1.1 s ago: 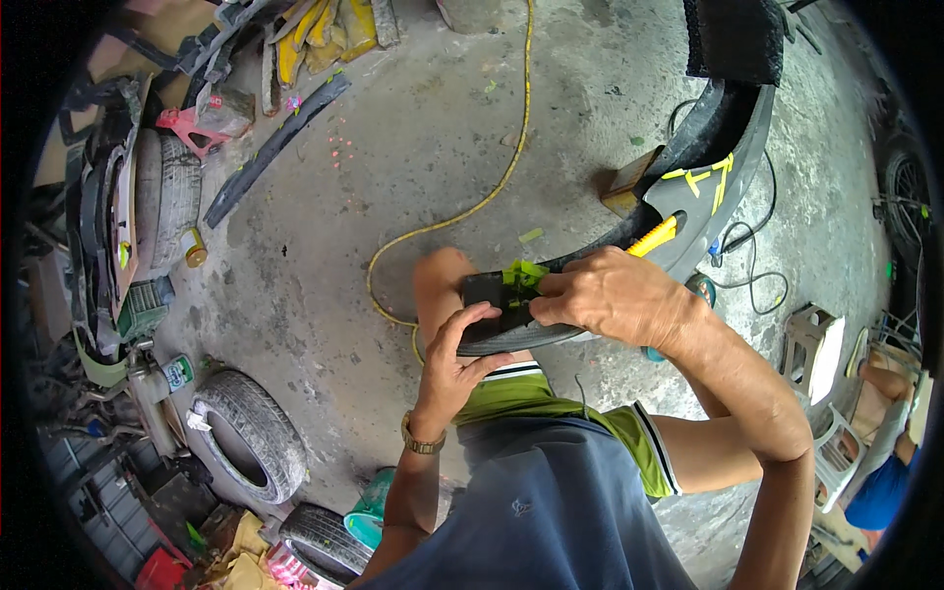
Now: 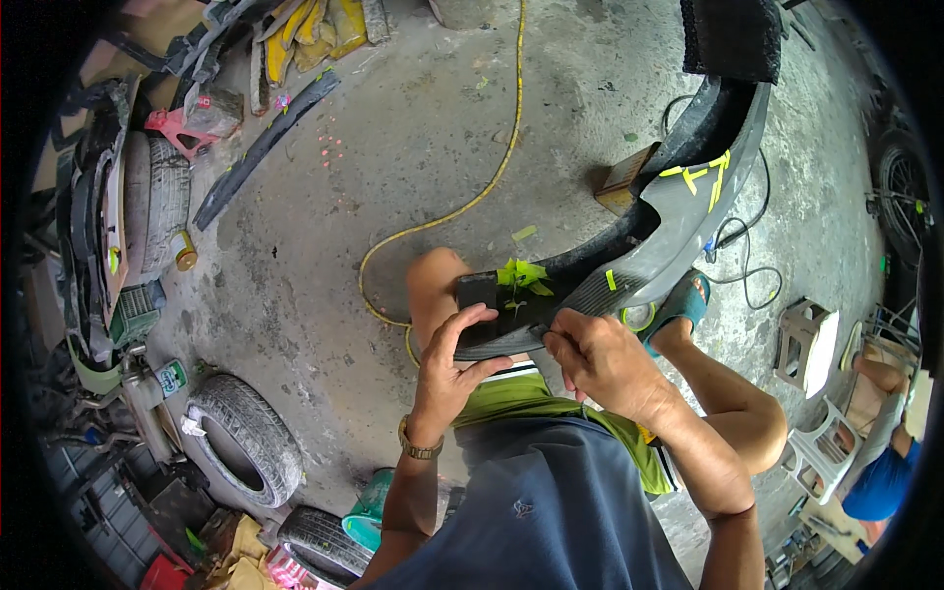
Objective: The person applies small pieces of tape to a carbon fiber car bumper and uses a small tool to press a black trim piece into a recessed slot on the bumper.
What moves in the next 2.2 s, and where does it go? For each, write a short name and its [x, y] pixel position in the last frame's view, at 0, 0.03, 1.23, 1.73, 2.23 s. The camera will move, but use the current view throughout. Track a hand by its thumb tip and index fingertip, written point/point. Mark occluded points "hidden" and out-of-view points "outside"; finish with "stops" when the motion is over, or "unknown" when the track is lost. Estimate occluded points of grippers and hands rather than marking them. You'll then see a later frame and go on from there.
yellow utility knife: [597, 404] [597, 404] [604, 419] [613, 419] [595, 427]
right hand: [550, 337]/[557, 341] [549, 338]/[557, 341] [548, 337]/[557, 359] [547, 337]/[556, 359] [539, 340]/[549, 365]

